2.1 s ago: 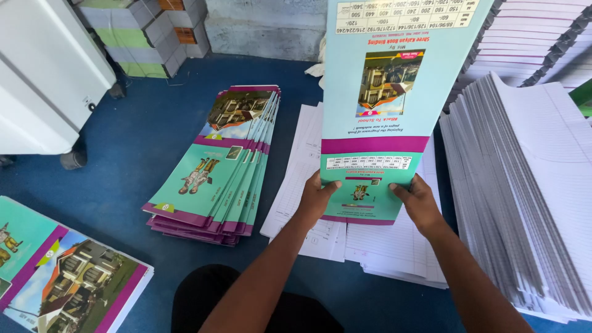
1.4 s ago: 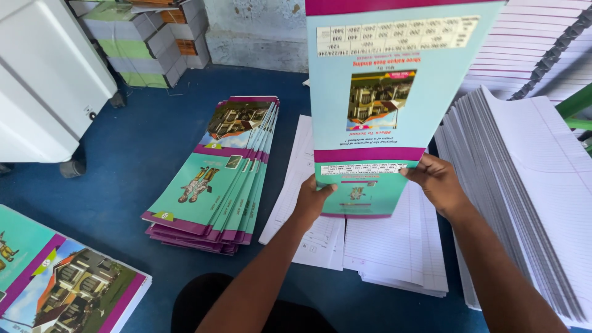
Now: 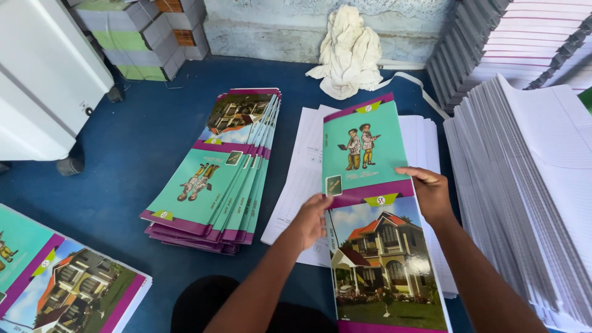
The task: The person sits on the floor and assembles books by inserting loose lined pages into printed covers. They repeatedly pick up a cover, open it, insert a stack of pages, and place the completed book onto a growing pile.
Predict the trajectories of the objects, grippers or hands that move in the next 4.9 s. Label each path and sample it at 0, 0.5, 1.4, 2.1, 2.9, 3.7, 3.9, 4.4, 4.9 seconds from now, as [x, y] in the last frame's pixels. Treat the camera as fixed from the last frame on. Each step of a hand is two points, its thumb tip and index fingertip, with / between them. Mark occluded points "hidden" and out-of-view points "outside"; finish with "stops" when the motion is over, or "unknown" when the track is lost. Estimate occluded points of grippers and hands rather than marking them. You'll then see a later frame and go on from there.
teal and purple covered notebook: [372, 202] [363, 198] [349, 203] [347, 209] [332, 183] [142, 151] [66, 175] outside outside
left hand: [331, 196]/[333, 197] [335, 214]/[318, 196] [323, 215]/[313, 204] [326, 249]/[324, 243] [314, 225]/[308, 210] [152, 217]/[144, 198] [94, 243]/[87, 230] [1, 301]/outside outside
right hand: [405, 177]/[397, 170] [395, 171]/[389, 165] [379, 238]/[377, 243] [380, 245]/[379, 244] [375, 238]/[382, 217] [234, 203]/[232, 173] [177, 215]/[172, 179] [87, 250]/[77, 231] [71, 270]/[64, 251]

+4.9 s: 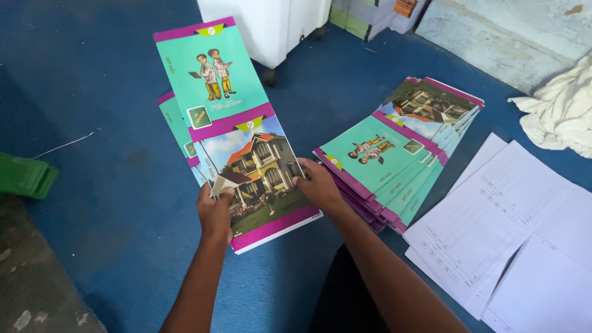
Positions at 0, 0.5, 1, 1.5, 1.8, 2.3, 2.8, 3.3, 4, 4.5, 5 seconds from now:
teal and purple covered notebook: [235, 130] [224, 151] [223, 151] [220, 151] [221, 152] [222, 150] [222, 149] stops
folded white index sheet: [490, 217] [490, 217] [490, 217] [490, 217] [490, 217] [490, 217] [490, 217] [490, 217] [490, 217] [511, 222] [512, 224]
left hand: [231, 191]/[221, 179] [226, 195]/[218, 186] [224, 194]/[218, 186] [222, 194]/[210, 186] [224, 195]/[212, 187] [226, 197]/[206, 193] [226, 192]/[195, 177] [308, 164]/[300, 165] [464, 224]/[454, 219] [445, 252]/[437, 224] [442, 250]/[439, 237]
right hand: [294, 180]/[293, 161] [292, 196]/[289, 181] [290, 194]/[289, 176] [288, 194]/[289, 175] [288, 195]/[291, 176] [291, 200]/[294, 184] [299, 175]/[300, 162] [393, 162]/[396, 147] [505, 264]/[515, 253] [493, 295]/[515, 294] [504, 297]/[520, 290]

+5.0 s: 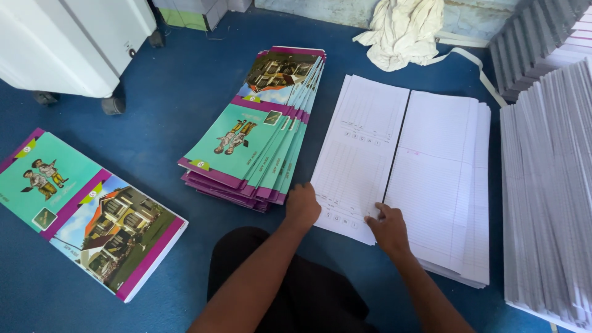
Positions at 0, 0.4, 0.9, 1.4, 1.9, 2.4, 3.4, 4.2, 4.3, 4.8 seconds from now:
folded white index sheet: [361, 153] [356, 151] [360, 148] [360, 150] [359, 150] [360, 152] [422, 163] [420, 167] [421, 167] [435, 163]
left hand: [311, 203]/[307, 192] [309, 200]/[307, 196] [310, 169]/[326, 187] [322, 176]/[324, 186] [328, 179]/[325, 188] [325, 181]/[321, 185] [354, 226]/[355, 215] [364, 244]/[380, 230] [366, 247]/[377, 231] [375, 254]/[375, 223]
right hand: [365, 217]/[378, 205] [360, 216]/[378, 200] [334, 208]/[345, 194] [339, 197]/[343, 198] [339, 199]/[350, 187] [356, 184]/[359, 195] [443, 246]/[446, 251] [448, 224]/[449, 229] [453, 223]/[453, 227] [507, 207]/[503, 209]

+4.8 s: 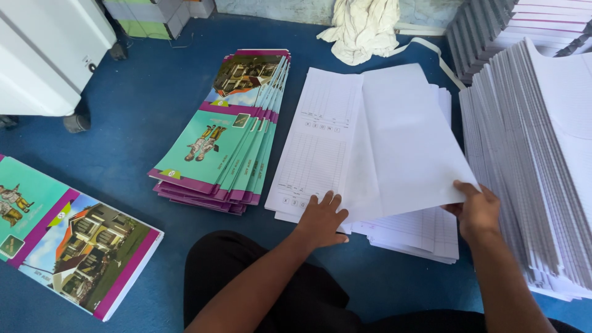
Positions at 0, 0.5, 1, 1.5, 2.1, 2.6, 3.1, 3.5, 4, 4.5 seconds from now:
folded white index sheet: [398, 148] [405, 154] [411, 152] [409, 151] [409, 150] [422, 151] [436, 152] [458, 153] [471, 163] [489, 166]
left hand: [345, 241]/[343, 211] [346, 238]/[336, 215] [343, 208]/[336, 204] [308, 182]/[275, 162] [290, 167]/[283, 167] [281, 167]/[273, 167] [341, 184]/[328, 179] [385, 174]/[389, 187] [393, 180]/[393, 193] [408, 160]/[406, 152]
right hand: [457, 182]/[456, 184] [501, 167]/[498, 167] [508, 159]/[506, 158] [502, 159]/[503, 156] [505, 153]/[505, 148] [540, 146]/[536, 140] [564, 145]/[557, 140] outside outside outside

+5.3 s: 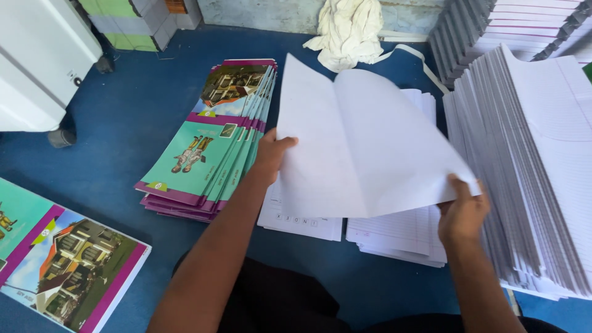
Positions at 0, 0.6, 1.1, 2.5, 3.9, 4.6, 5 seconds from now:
folded white index sheet: [356, 148] [302, 163] [293, 160] stops
folded lined sheet: [393, 227] [393, 227] [393, 227] [398, 162] [400, 163] [414, 171] [442, 172]
left hand: [296, 140]/[294, 133] [255, 158]/[237, 144] [300, 180]/[297, 166] [348, 211]/[352, 219] [375, 216]/[374, 217] [376, 214]/[372, 214] [380, 219]/[378, 200]
right hand: [454, 177]/[456, 171] [360, 228]/[363, 233] [370, 227]/[381, 235] [440, 214]/[440, 219] [391, 229]/[392, 231] [419, 202]/[427, 211] [491, 193]/[487, 202]

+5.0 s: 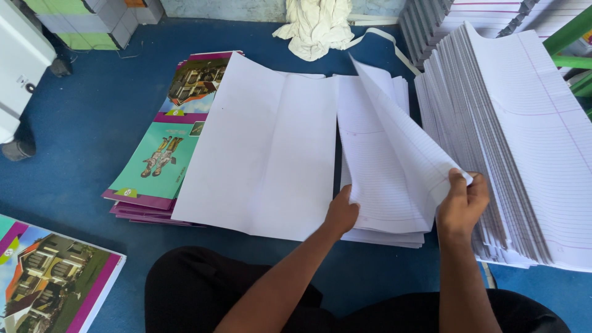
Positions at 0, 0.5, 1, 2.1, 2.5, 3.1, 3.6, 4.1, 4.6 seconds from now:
folded lined sheet: [393, 157] [403, 148] [400, 142] [472, 107] [484, 104] [534, 102] [548, 109] [468, 123] [375, 127]
left hand: [355, 206]/[353, 187] [349, 187]/[349, 168] [323, 195]/[322, 184] [343, 207]/[341, 192] [372, 183]/[372, 205] [416, 173]/[418, 177] [425, 131]/[430, 114] [392, 119]/[392, 83] [324, 162]/[329, 141]
right hand: [456, 172]/[453, 181] [463, 167]/[461, 181] [488, 156]/[485, 166] [568, 98]/[561, 79] outside/[588, 64] outside outside [554, 180]/[564, 190] [354, 209]/[364, 207]

